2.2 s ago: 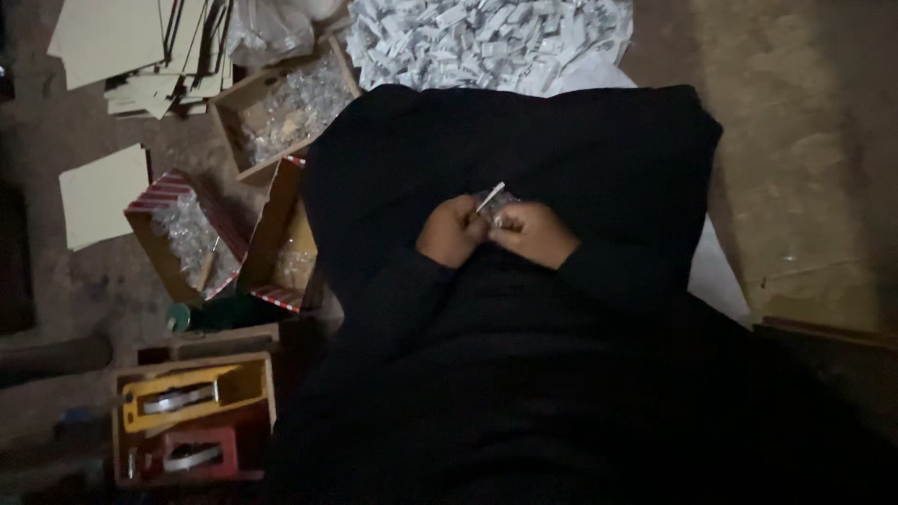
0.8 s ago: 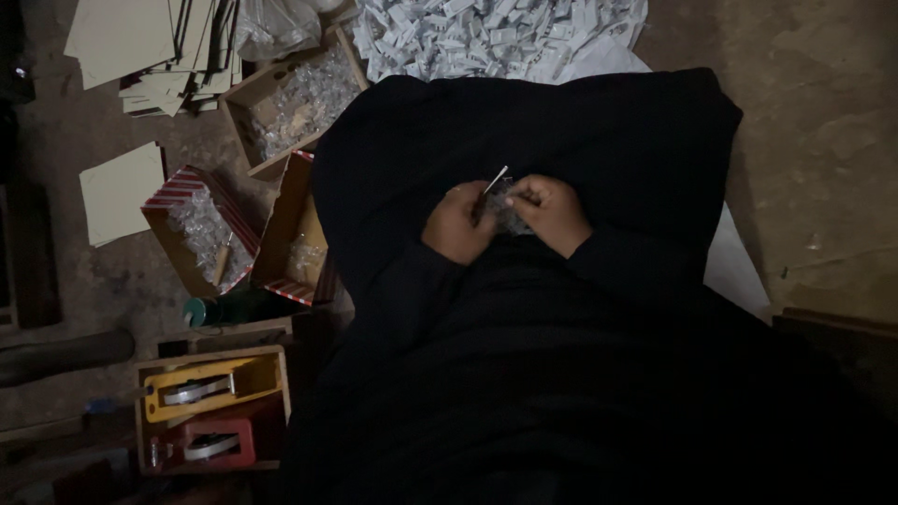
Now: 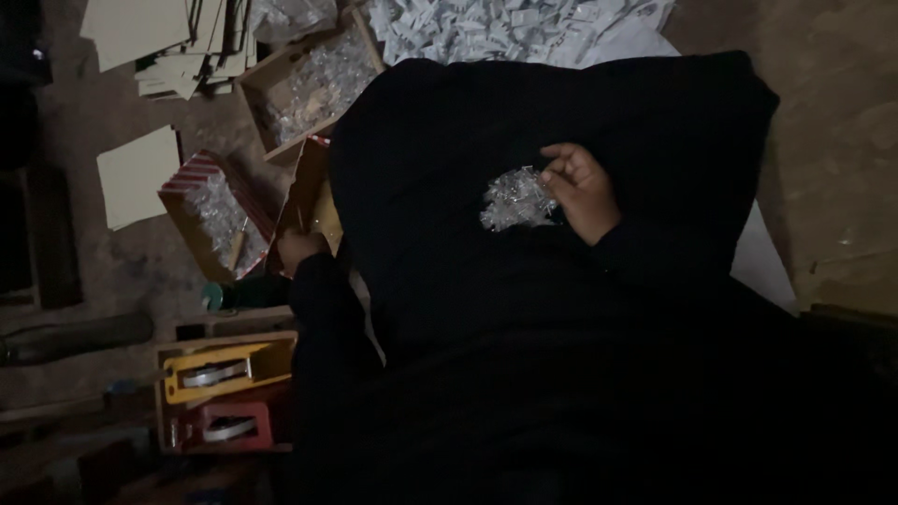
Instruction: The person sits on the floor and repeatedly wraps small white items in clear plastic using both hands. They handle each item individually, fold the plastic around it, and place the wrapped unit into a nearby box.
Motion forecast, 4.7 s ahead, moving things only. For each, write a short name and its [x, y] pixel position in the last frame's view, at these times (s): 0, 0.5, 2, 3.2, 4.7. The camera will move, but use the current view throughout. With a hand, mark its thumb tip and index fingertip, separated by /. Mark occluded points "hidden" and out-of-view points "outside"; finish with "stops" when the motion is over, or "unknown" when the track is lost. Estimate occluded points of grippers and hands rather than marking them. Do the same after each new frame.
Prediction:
thin metal hand tool: [300, 220] [492, 168] [515, 162] [515, 180] [497, 167]
left hand: [308, 225]/[296, 223] [483, 189]/[474, 182] [506, 184]/[507, 171] [508, 189]/[504, 185] [486, 193]/[487, 185]
right hand: [545, 172]/[544, 149] [548, 166]/[542, 152] [526, 168]/[525, 176] [528, 178]/[525, 187] [512, 198]/[513, 200]

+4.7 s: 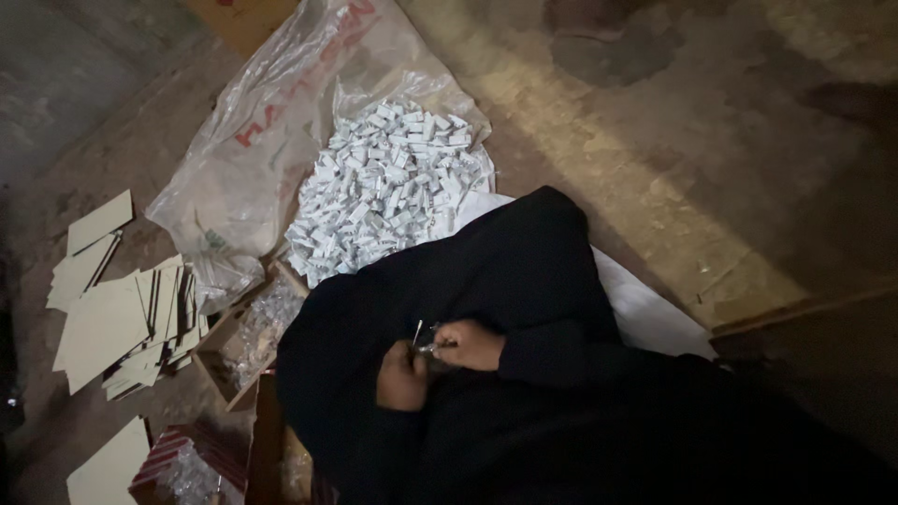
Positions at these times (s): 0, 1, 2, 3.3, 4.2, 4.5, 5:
thin metal hand tool: [417, 334] [429, 326] [248, 451] [406, 323] [419, 327] [433, 334] [427, 328]
left hand: [416, 358]/[414, 351] [429, 348]/[430, 342] [264, 455]/[246, 461] [419, 343]/[422, 342] [427, 348]/[432, 346] [433, 348]/[428, 339] [428, 346]/[423, 337]
right hand: [436, 354]/[439, 356] [441, 342]/[442, 344] [449, 329]/[446, 329] [443, 335]/[444, 339] [445, 341]/[441, 340] [444, 344]/[440, 344] [449, 332]/[444, 334]

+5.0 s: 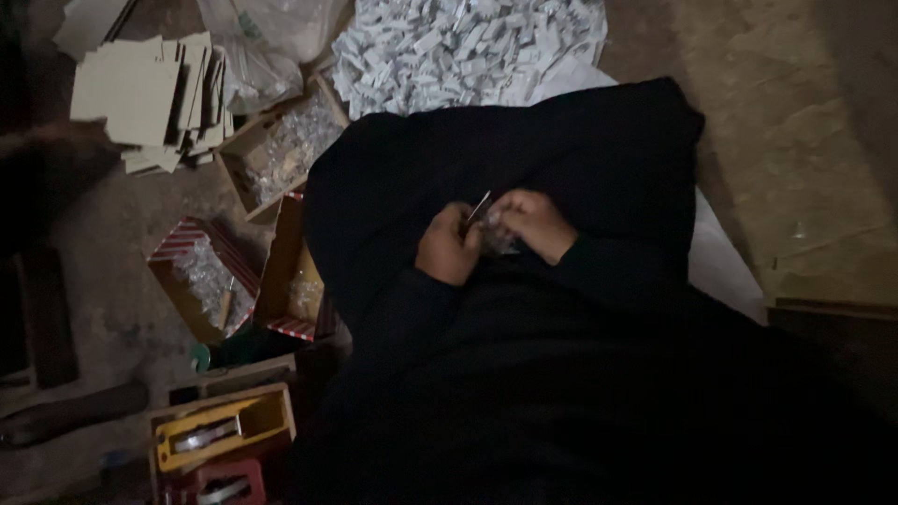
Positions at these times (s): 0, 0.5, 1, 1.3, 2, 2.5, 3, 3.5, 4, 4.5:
thin metal hand tool: [478, 206] [487, 216] [479, 209] [475, 205] [465, 197] [471, 198] [462, 204] [476, 200] [473, 204] [511, 198]
left hand: [475, 226]/[471, 215] [474, 235]/[473, 222] [479, 232]/[476, 227] [478, 231]/[472, 225] [466, 221]/[471, 222] [462, 219]/[457, 219] [457, 224]/[454, 221] [471, 224]/[473, 218] [470, 230]/[473, 216] [316, 227]/[312, 218]
right hand: [499, 217]/[492, 217] [504, 196]/[499, 201] [484, 225]/[481, 213] [491, 221]/[493, 227] [488, 233]/[487, 230] [492, 232]/[493, 235] [491, 216]/[489, 217] [484, 226]/[480, 227] [485, 226]/[485, 230] [490, 222]/[482, 216]

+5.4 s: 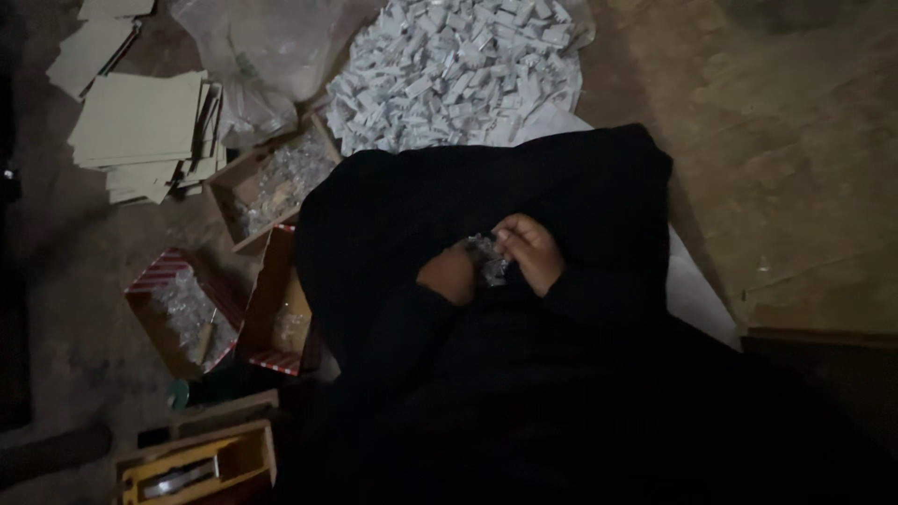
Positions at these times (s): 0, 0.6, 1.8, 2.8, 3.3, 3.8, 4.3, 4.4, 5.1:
thin metal hand tool: [558, 219] [470, 237] [476, 238] [477, 240] [468, 237] [462, 232] [451, 226] [449, 225] [475, 238]
left hand: [472, 277]/[474, 267] [473, 259]/[470, 259] [466, 259]/[468, 248] [471, 257]/[462, 252] [465, 262]/[458, 250] [460, 256]/[464, 253] [445, 246]/[439, 244] [442, 245]/[436, 243] [462, 256]/[466, 247]
right hand: [503, 232]/[496, 233] [482, 250]/[478, 251] [493, 230]/[488, 233] [478, 248]/[477, 253] [476, 273]/[473, 272] [476, 252]/[474, 255] [473, 258]/[473, 262] [474, 258]/[474, 262] [475, 257]/[471, 254]

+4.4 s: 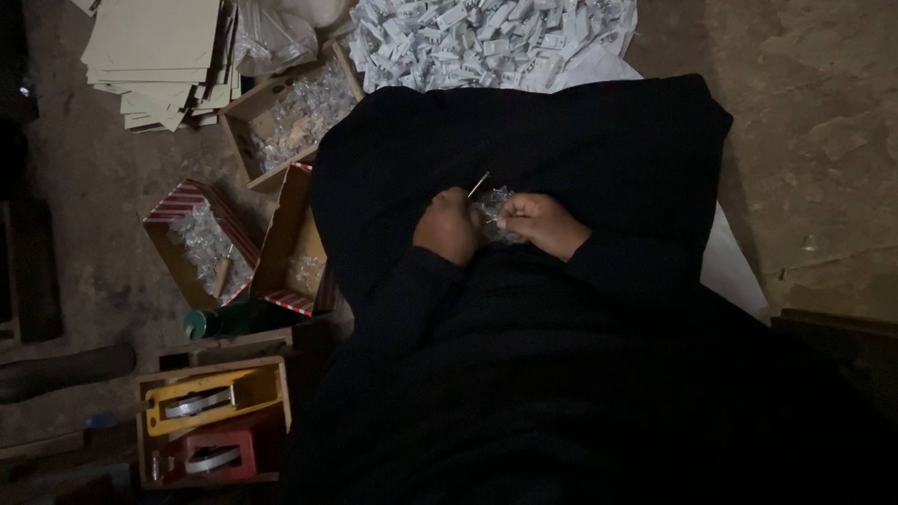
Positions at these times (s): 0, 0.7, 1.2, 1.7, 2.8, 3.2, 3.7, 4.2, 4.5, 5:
thin metal hand tool: [478, 185] [505, 201] hidden hidden [490, 193] stops
left hand: [469, 206]/[463, 203] [489, 219]/[495, 210] [312, 220]/[298, 214] [398, 197]/[396, 193] [484, 221]/[489, 218] [486, 218]/[493, 212] [489, 219]/[490, 217] [483, 219]/[484, 222] [476, 220]/[472, 211] [476, 213]/[472, 203]
right hand: [501, 222]/[501, 226] [503, 221]/[498, 218] [526, 231]/[520, 227] [541, 217]/[540, 212] [505, 218]/[504, 219] [504, 215]/[500, 217] [502, 217]/[499, 219] [502, 217]/[496, 208] [504, 223]/[502, 218] [504, 231]/[502, 231]

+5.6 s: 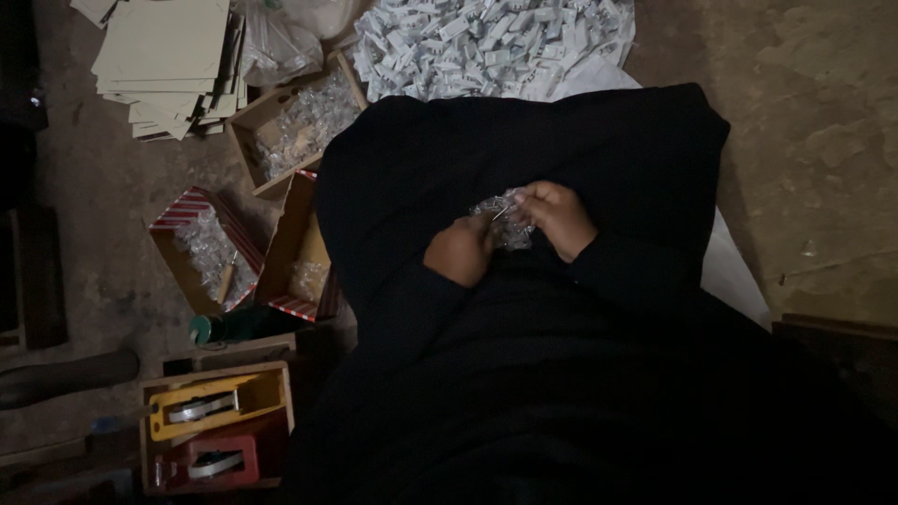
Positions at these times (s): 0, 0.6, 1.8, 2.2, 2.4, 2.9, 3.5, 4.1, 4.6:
thin metal hand tool: [501, 212] hidden [486, 192] [497, 202] [503, 202] [496, 200] [496, 202] [412, 185] hidden
left hand: [488, 232]/[491, 223] [490, 233]/[492, 230] [484, 219]/[487, 220] [489, 223]/[492, 215] [491, 217]/[483, 214] [484, 217]/[476, 216] [490, 223]/[489, 212] [387, 192]/[388, 192] [304, 275]/[295, 270]
right hand: [520, 195]/[512, 199] [501, 222]/[499, 222] [503, 230]/[504, 228] [505, 223]/[505, 228] [504, 229]/[509, 234] [505, 232]/[511, 235] [507, 218]/[503, 219] [514, 215]/[508, 212] [517, 214]/[511, 211]

